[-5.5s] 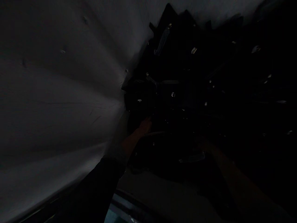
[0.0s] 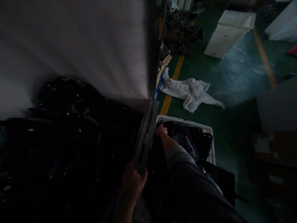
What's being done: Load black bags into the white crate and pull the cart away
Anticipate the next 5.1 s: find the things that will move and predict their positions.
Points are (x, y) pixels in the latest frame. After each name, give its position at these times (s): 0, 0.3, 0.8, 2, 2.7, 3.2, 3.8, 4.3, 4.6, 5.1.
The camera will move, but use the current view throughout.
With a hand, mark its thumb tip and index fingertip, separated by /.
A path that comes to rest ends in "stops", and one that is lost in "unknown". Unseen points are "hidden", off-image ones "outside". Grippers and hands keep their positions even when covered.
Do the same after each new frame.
black handbag with metal clasp: hidden hidden hidden hidden hidden (185, 182) (196, 181) (185, 175) (185, 175) (187, 174)
right hand: (155, 129)/(162, 125) (160, 126)/(166, 122) (160, 130)/(157, 122) (177, 136)/(179, 134) (164, 155)/(157, 151) (197, 169)/(204, 167) (207, 163)/(208, 162) (194, 148)/(187, 146) (196, 152)/(190, 146) (201, 182)/(208, 172)

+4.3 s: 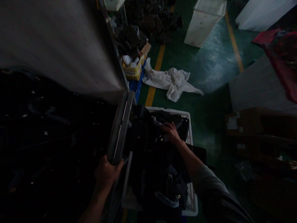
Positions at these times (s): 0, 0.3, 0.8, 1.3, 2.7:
black handbag with open flap: (197, 156) (197, 156) (197, 156) (197, 156) (193, 162)
right hand: (168, 133)/(162, 132) (171, 136)/(166, 132) (178, 162)/(184, 152) (181, 160)/(187, 155) (201, 165)/(204, 166)

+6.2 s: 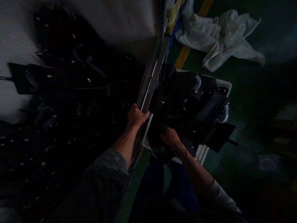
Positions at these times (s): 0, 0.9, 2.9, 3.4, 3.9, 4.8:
black handbag with wrapped handle: (162, 141) (161, 134) (157, 135) (159, 131) (160, 131) (162, 139)
left hand: (148, 111)/(138, 107) (148, 111)/(138, 107) (147, 110)/(137, 106) (147, 110)/(137, 106) (147, 111)/(138, 107) (150, 128)/(136, 118)
right hand: (162, 135)/(165, 133) (160, 145)/(163, 141) (162, 130)/(160, 129) (155, 115)/(157, 118) (151, 130)/(160, 123) (161, 141)/(170, 130)

